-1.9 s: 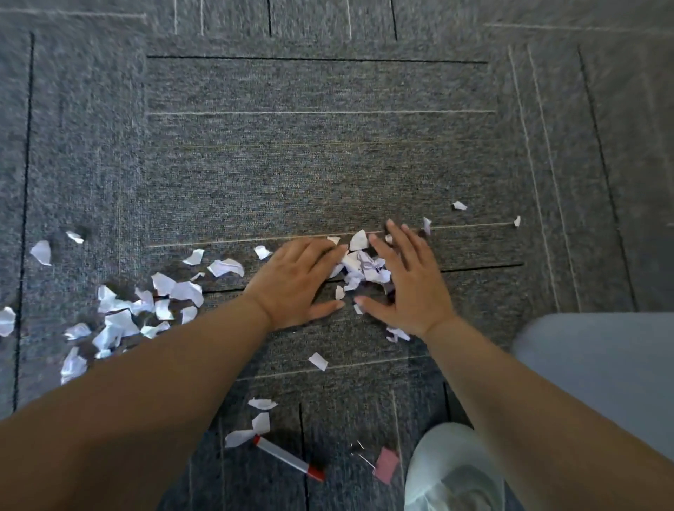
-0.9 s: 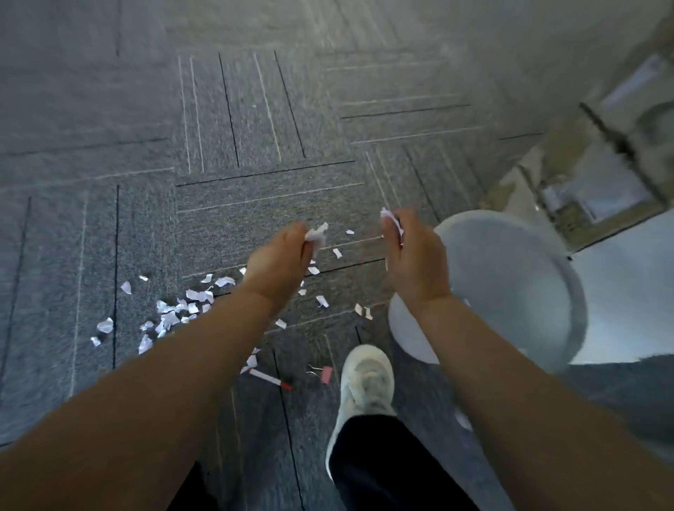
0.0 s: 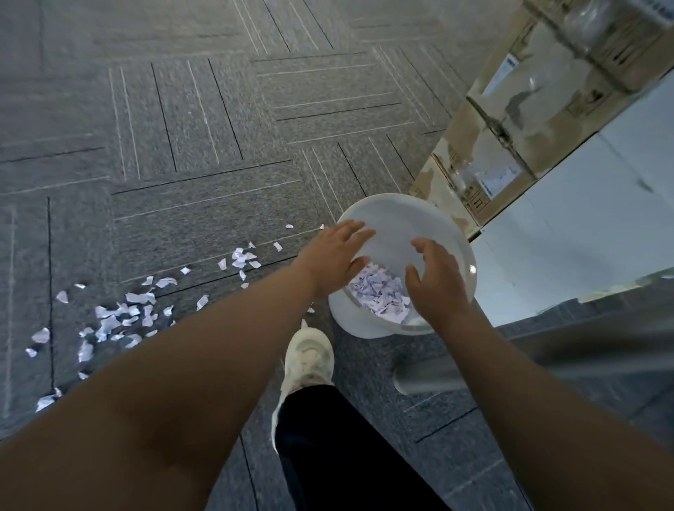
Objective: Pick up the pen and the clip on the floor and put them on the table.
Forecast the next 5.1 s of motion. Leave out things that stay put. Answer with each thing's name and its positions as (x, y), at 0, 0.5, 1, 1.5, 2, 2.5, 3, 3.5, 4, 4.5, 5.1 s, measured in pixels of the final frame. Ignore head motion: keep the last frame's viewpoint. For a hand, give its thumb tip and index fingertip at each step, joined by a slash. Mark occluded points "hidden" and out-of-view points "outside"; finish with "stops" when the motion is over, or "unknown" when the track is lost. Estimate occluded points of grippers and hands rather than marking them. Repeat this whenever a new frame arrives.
left hand: (367, 254)/(372, 223) (256, 278)/(253, 250) (222, 317)/(210, 291) (223, 294)/(209, 269) (211, 271)/(198, 249) (198, 285)/(197, 278) (201, 306)/(185, 274) (198, 297)/(196, 283) (199, 268)/(195, 272) (336, 208)/(323, 217) (373, 273)/(386, 245)
right hand: (407, 263)/(411, 240) (281, 287)/(274, 265) (280, 301)/(303, 284) (287, 249)/(305, 234) (277, 231)/(284, 219) (230, 260)/(230, 247) (224, 310)/(255, 276) (208, 293)/(216, 286) (232, 274)/(240, 275) (387, 234)/(402, 225) (420, 278)/(422, 257)

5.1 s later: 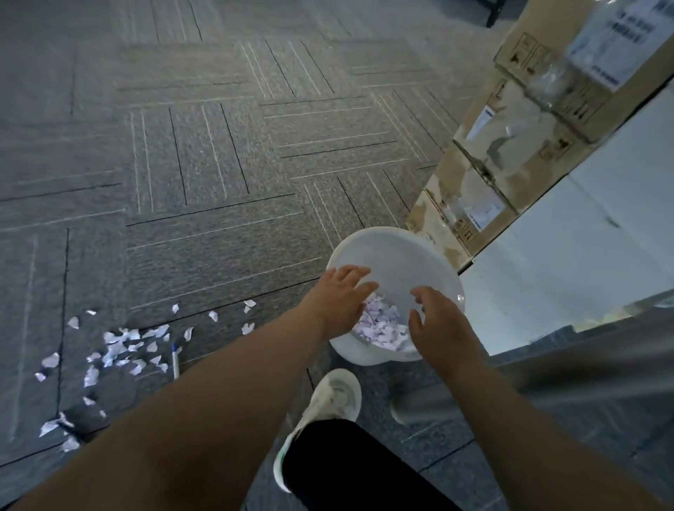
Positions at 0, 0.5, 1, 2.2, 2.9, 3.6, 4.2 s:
left hand: (366, 302)/(378, 276) (112, 361)/(113, 339) (120, 403)/(99, 372) (103, 386)/(77, 357) (130, 362)/(119, 370) (334, 235)/(322, 249) (314, 284)/(312, 254)
right hand: (408, 307)/(411, 288) (212, 336)/(209, 316) (175, 397)/(187, 363) (103, 371)/(115, 355) (148, 334)/(162, 333) (378, 249)/(385, 260) (352, 280)/(353, 261)

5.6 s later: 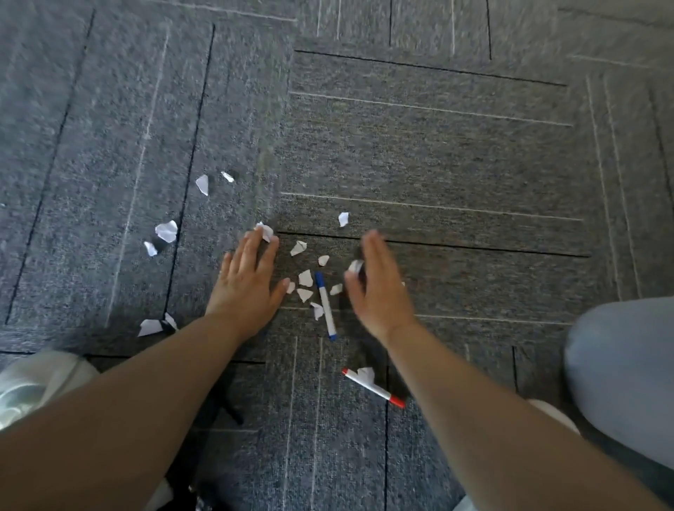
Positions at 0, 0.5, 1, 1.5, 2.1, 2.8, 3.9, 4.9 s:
white marker with red cap: (373, 388) (373, 388) (373, 388) (373, 388) (373, 388) (373, 388) (373, 388) (342, 414)
white marker with blue cap: (325, 306) (319, 279) hidden hidden hidden (312, 299) (380, 349) (348, 402)
black and clear click pen: (205, 498) (205, 498) (205, 498) (205, 498) (205, 498) (205, 498) (205, 498) (303, 455)
slim all-black pen: (227, 407) (227, 407) (227, 407) (227, 407) (227, 407) (227, 407) (269, 407) (315, 449)
left hand: (287, 273)/(270, 228) (233, 281)/(212, 237) (195, 248)/(171, 211) (157, 266)/(164, 245) (155, 280)/(173, 265) (190, 333)/(194, 292) (232, 406)/(240, 395) (282, 461)/(293, 433)
right hand: (345, 268)/(365, 229) (301, 263)/(312, 227) (250, 225)/(257, 197) (201, 228)/(208, 232) (225, 254)/(222, 253) (318, 283)/(317, 258) (370, 364)/(376, 355) (335, 426)/(341, 412)

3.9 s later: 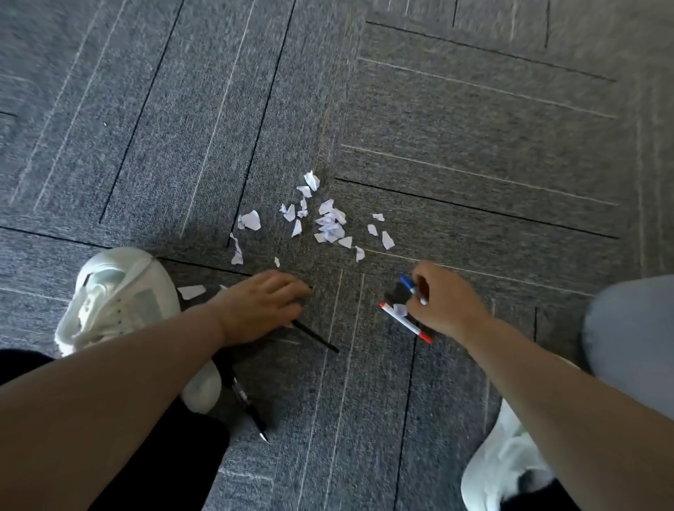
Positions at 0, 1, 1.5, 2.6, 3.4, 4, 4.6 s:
white marker with red cap: (405, 322) (375, 341) (375, 353) stops
white marker with blue cap: (415, 290) (376, 340) (390, 323) stops
black and clear click pen: (243, 397) (334, 377) (315, 368) stops
slim all-black pen: (307, 331) (346, 372) (313, 424) stops
left hand: (282, 316)/(289, 309) (321, 369)/(331, 349) (253, 302)/(218, 270) (277, 245)/(272, 219) (426, 207)/(389, 207) unknown
right hand: (407, 297)/(414, 288) (369, 347)/(375, 337) (388, 297)/(390, 296) (300, 243)/(309, 208) (578, 246)/(564, 258) outside outside

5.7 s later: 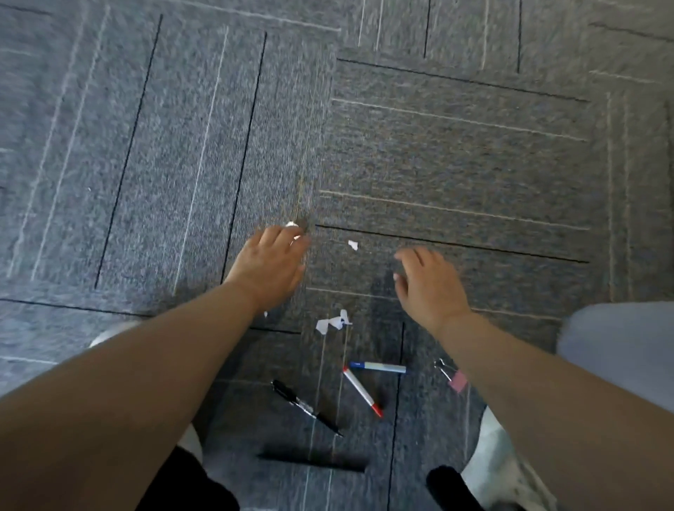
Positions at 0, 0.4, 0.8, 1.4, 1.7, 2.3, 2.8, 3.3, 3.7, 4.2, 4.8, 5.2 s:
left hand: (305, 263)/(306, 229) (275, 325)/(271, 276) (286, 308)/(273, 260) (307, 258)/(303, 236) (293, 285)/(281, 266) (287, 289)/(270, 286) (266, 273)/(246, 282) (269, 297)/(257, 281) (262, 299)/(244, 274) (263, 316)/(255, 304) (296, 279)/(280, 279) (573, 237)/(550, 244)
right hand: (397, 273)/(397, 254) (320, 339)/(345, 284) (309, 311)/(338, 250) (320, 272)/(335, 264) (329, 300)/(344, 252) (316, 275)/(327, 270) (333, 268)/(345, 280) (331, 280)/(336, 270) (327, 282)/(337, 281) (339, 290)/(346, 292) (376, 291)/(378, 292) (664, 299)/(632, 302)

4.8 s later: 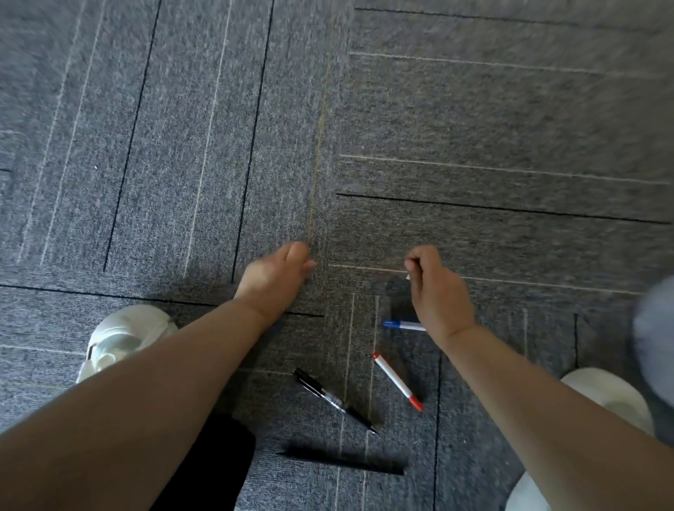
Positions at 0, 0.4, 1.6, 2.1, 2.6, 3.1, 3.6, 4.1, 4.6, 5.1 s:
white marker with red cap: (397, 381) (397, 381) (397, 381) (397, 381) (386, 375) (406, 339) (476, 361) (493, 371) outside hidden
white marker with blue cap: (409, 326) (409, 326) (409, 326) (409, 326) (409, 326) (401, 341) (472, 348) hidden hidden hidden
black and clear click pen: (335, 401) (335, 401) (335, 401) (335, 401) (346, 400) (341, 440) (385, 350) (411, 315) outside hidden
slim all-black pen: (341, 463) (341, 463) (341, 463) (341, 463) (341, 463) (352, 458) (393, 354) (423, 321) outside hidden
pink binder clip: hidden (512, 367) (512, 367) (512, 367) (512, 367) (512, 367) (502, 373) (492, 379) hidden hidden
left hand: (315, 253)/(298, 255) outside/(661, 165) outside (351, 375)/(345, 353) (315, 430)/(332, 402) (346, 460)/(349, 422) (357, 376)/(364, 353) (404, 341)/(390, 336) outside unknown
right hand: (409, 263)/(411, 265) outside outside (449, 391)/(437, 355) (386, 377)/(390, 368) (403, 349)/(404, 324) (482, 368)/(481, 356) (499, 385)/(499, 370) outside unknown

